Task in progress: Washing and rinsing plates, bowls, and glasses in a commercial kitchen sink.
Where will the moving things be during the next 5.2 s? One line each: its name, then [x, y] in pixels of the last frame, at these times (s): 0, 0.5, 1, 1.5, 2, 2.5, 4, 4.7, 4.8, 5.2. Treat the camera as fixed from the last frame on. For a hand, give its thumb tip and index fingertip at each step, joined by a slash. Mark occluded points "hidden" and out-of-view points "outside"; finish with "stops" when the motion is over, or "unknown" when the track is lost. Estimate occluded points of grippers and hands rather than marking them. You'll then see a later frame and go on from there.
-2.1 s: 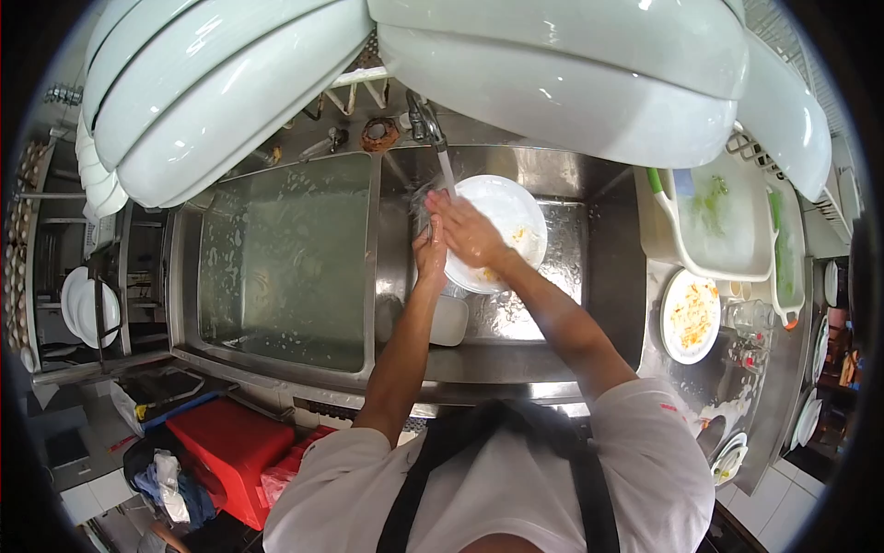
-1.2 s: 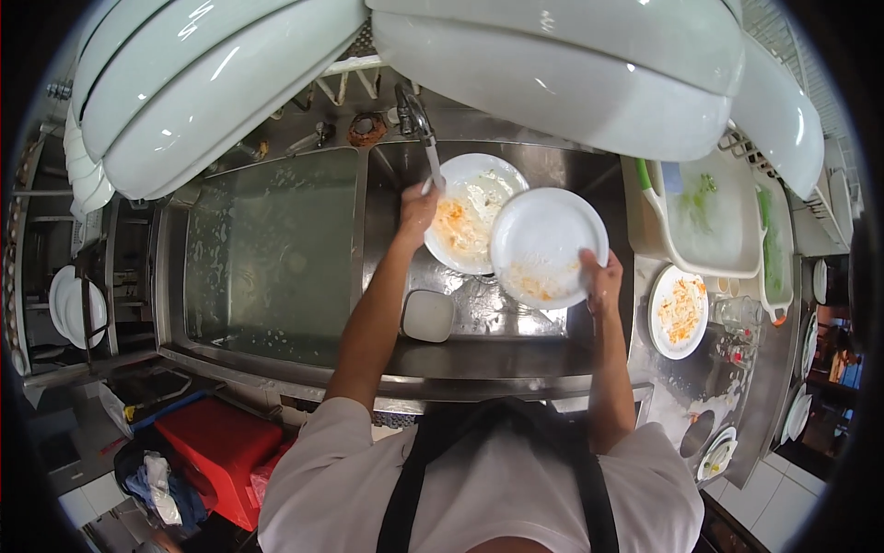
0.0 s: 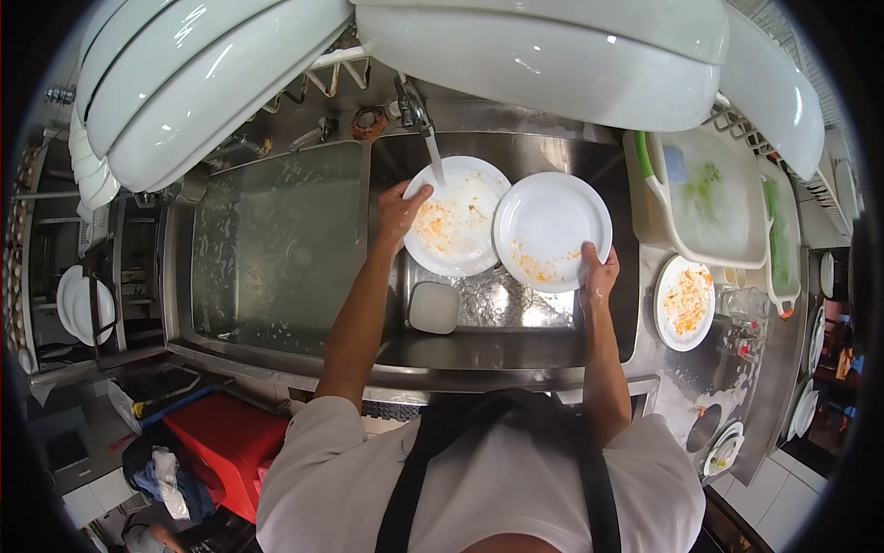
white plate with orange stains: [552, 232] [480, 207] [447, 255] [448, 215] [441, 217] [441, 217] hidden hidden hidden hidden
white plate with orange food scraps: [685, 303] [685, 303] [685, 303] [685, 303] [685, 303] [666, 305] [469, 214] [463, 204] [452, 204] [456, 201]
left hand: [431, 187]/[430, 186] [448, 182]/[448, 170] [436, 182]/[437, 177] [380, 219]/[385, 217] [434, 141]/[442, 141] [442, 150]/[445, 145] [432, 209]/[426, 198] [420, 202]/[419, 193] [410, 203]/[409, 193] [416, 198]/[412, 187]
right hand: [589, 242]/[591, 237] [515, 209]/[517, 197] [466, 266]/[471, 261] [440, 185]/[434, 182] [681, 333]/[689, 347] [660, 335]/[678, 320] [447, 181]/[465, 151] [439, 226]/[436, 194] [457, 252]/[447, 222] [441, 246]/[434, 216]

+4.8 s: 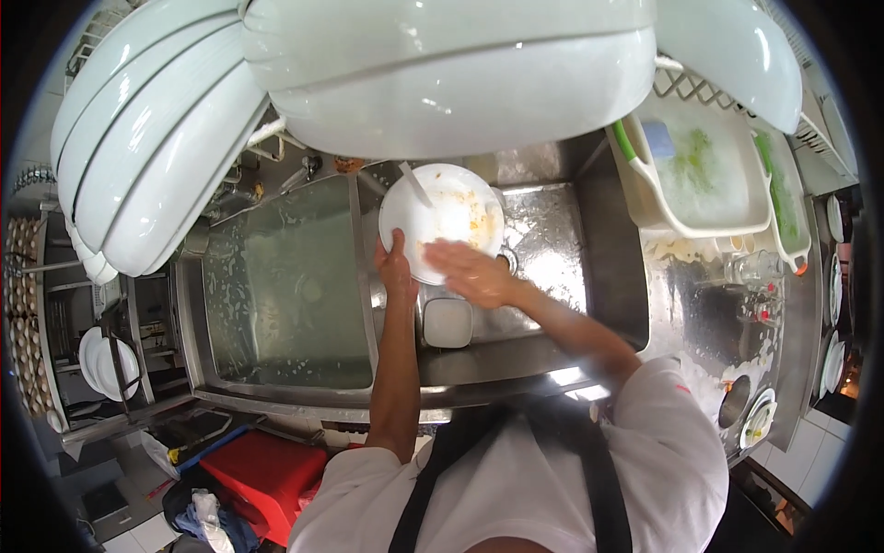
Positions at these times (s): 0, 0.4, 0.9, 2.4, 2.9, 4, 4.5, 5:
white plate with orange food scraps: [442, 223] [445, 219] [460, 233] [422, 232] [461, 227] [559, 227] [553, 235] [552, 235]
white plate with small food specks: hidden hidden hidden hidden hidden [466, 214] [466, 246] [458, 239]
left hand: [400, 229]/[399, 219] [405, 223]/[401, 213] [411, 232]/[414, 227] [391, 222]/[386, 216] [434, 201]/[431, 198] [420, 195]/[436, 191] [427, 207]/[441, 215] [431, 201]/[435, 210]
right hand: [454, 269]/[439, 241] [437, 266]/[426, 238] [498, 206]/[509, 192] [465, 230]/[453, 228] [500, 235]/[509, 229] [599, 238]/[608, 240] [591, 243]/[602, 245] [589, 243]/[598, 247]

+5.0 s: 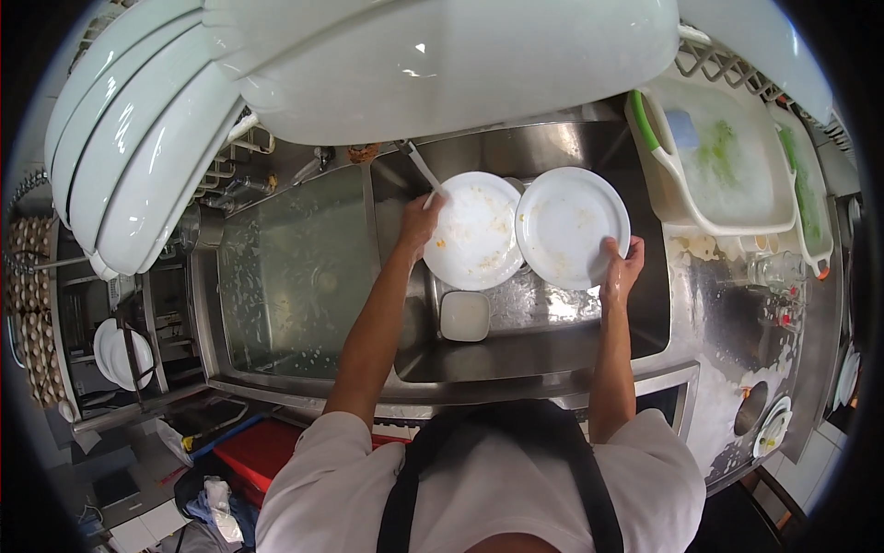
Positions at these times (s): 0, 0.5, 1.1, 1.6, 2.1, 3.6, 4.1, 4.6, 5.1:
white plate with orange food scraps: [572, 228] [556, 231] [560, 234] [551, 229] [553, 227] [507, 207] [467, 244] [459, 229] [474, 225]
white plate with small food specks: [474, 231] [467, 236] [477, 219] [474, 216] [478, 218] [436, 203] hidden hidden hidden
left hand: [446, 192]/[450, 201] [445, 208]/[442, 212] [452, 184]/[451, 195] [448, 186]/[446, 200] [450, 190]/[446, 202] [418, 180]/[417, 188] [438, 196]/[435, 186] [432, 186]/[434, 183] [395, 173]/[404, 171]
right hand: [610, 237]/[619, 241] [594, 238]/[605, 239] [598, 241]/[608, 242] [591, 235]/[602, 238] [593, 233]/[604, 236] [544, 218]/[555, 208] [491, 254]/[497, 239] [471, 242]/[491, 245] [426, 170]/[415, 171]

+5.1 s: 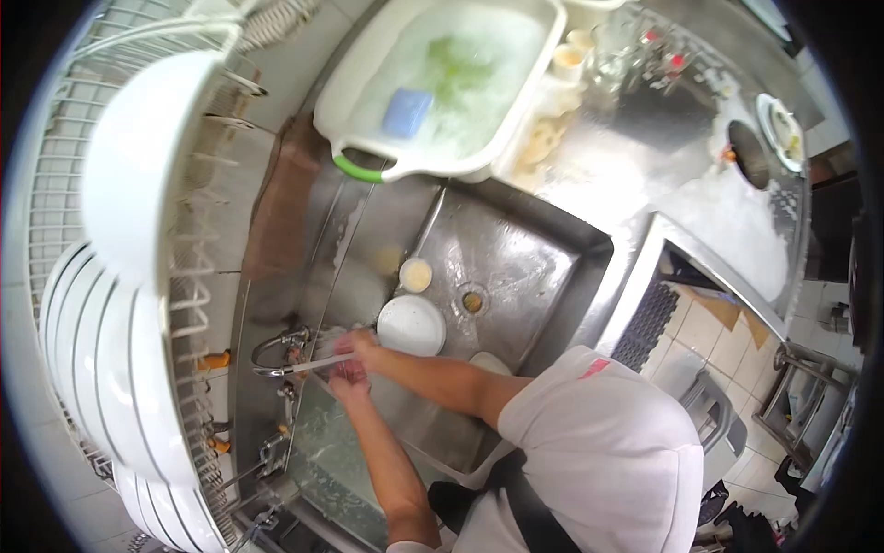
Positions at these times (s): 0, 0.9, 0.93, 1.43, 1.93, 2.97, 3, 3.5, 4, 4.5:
stack of white round plates: [780, 133] [780, 133] [780, 133] [780, 133] [768, 136] [679, 147] stops
square white bowl: [787, 133] [787, 133] [787, 133] [787, 133] [771, 132] [687, 141] stops
small round white sauce dish: hidden [781, 120] [781, 120] [781, 120] [768, 122] [663, 131] [663, 131] [666, 136] [669, 141] [618, 156]
small round white sauce dish: hidden [783, 134] [783, 134] [783, 134] [764, 138] [672, 167] [672, 167] [683, 166] [694, 165] [706, 164]
small green limes: hidden [782, 120] [782, 120] [782, 120] [770, 120] [681, 123] [681, 123] [738, 109] hidden hidden
yellow and red food scraps: hidden [794, 141] [794, 141] [794, 141] [780, 143] [695, 149] stops
metal spoon and fork: hidden [780, 145] [780, 145] [780, 145] [764, 158] [675, 190] stops
left hand: [329, 360]/[333, 352] [531, 229]/[528, 232] [550, 208]/[545, 209] [745, 151]/[747, 128] [740, 109]/[742, 106] [664, 141]/[656, 132] [663, 140]/[656, 131] [715, 115]/[711, 100] [666, 137]/[667, 121] [601, 161]/[590, 152]
right hand: [344, 335]/[340, 343] [698, 185]/[693, 161] [690, 193]/[683, 168] [798, 176]/[800, 176] [781, 177]/[782, 173] [676, 135]/[673, 129] [677, 133]/[674, 127] [723, 129]/[723, 112] [702, 178]/[698, 164] [718, 180]/[716, 172]

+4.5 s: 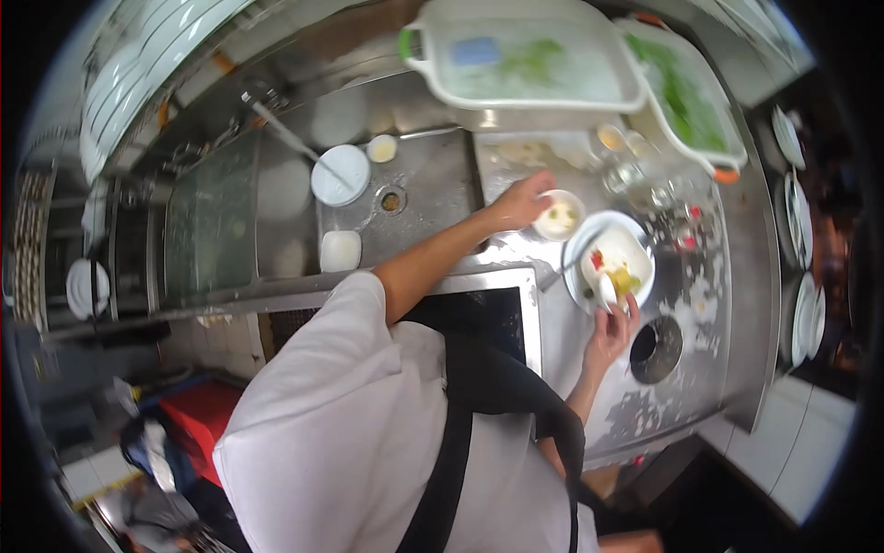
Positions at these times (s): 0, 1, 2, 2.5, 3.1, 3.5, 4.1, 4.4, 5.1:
square white bowl: [617, 261] [617, 261] [617, 261] [617, 261] [618, 266] [618, 262] [719, 292] [664, 237] [310, 119]
small round white sauce dish: [558, 214] [316, 146] [305, 123] [453, 30] hidden hidden hidden hidden hidden
small round white sauce dish: [606, 290] [313, 131] hidden hidden hidden hidden hidden hidden hidden
left hand: [542, 200]/[543, 189] [319, 146]/[317, 138] [298, 117]/[301, 118] [289, 113]/[290, 116] [323, 110]/[328, 107] [579, 220]/[581, 223] [726, 252]/[719, 258] [658, 191]/[657, 200] [283, 119]/[291, 120]
right hand: [602, 310]/[607, 305] [318, 128]/[318, 129] [388, 71]/[407, 50] [445, 33]/[452, 37] [632, 299]/[639, 302] [633, 299]/[634, 303] [694, 292]/[692, 289] [670, 326]/[679, 324] [635, 274]/[643, 275]

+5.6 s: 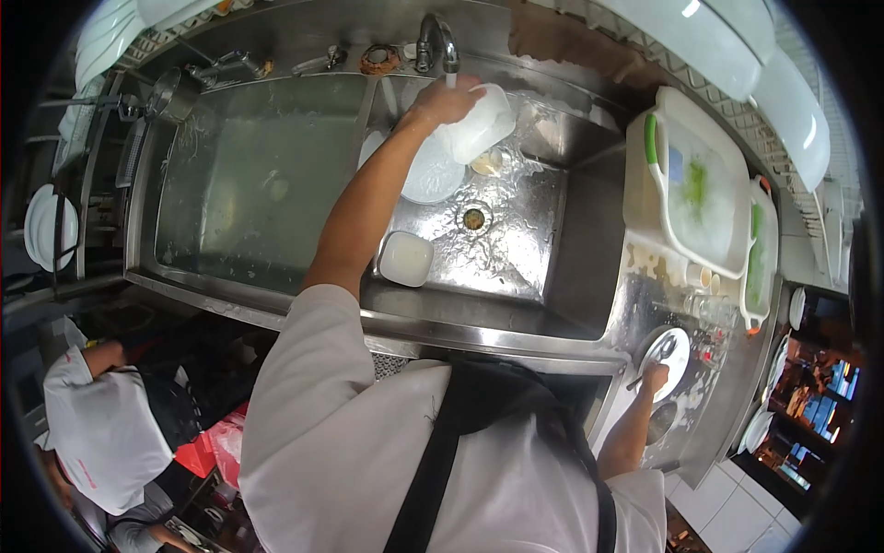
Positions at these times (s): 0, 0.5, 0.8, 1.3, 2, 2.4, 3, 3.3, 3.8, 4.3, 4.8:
square white bowl: [477, 122] [406, 256] [402, 258] [396, 257] [396, 257] [396, 257] [396, 257] [396, 257] hidden hidden hidden
metal spoon and fork: [652, 366] [631, 309] [491, 190] [455, 129] [613, 268] [773, 274] hidden hidden hidden hidden hidden
wet white napkin with lime: [657, 375] [657, 375] [657, 375] [657, 375] [657, 375] [657, 375] [682, 390] hidden hidden hidden hidden
left hand: [473, 90]/[465, 84] [430, 257]/[433, 248] [425, 262]/[431, 244] [446, 116]/[464, 122] [457, 95]/[464, 98] [442, 79]/[448, 81] [444, 94]/[450, 97] [467, 113]/[471, 116] [688, 287]/[685, 284] [674, 293]/[670, 292] [664, 289]/[663, 288]
right hand: [655, 361]/[657, 365] [633, 324]/[630, 326] [504, 201]/[505, 208] [456, 142]/[455, 151] [600, 278]/[591, 275] [758, 331]/[751, 326] [677, 396]/[679, 394] [684, 417]/[689, 417] [766, 465]/[765, 461] [763, 462]/[764, 457] [763, 457]/[762, 452]

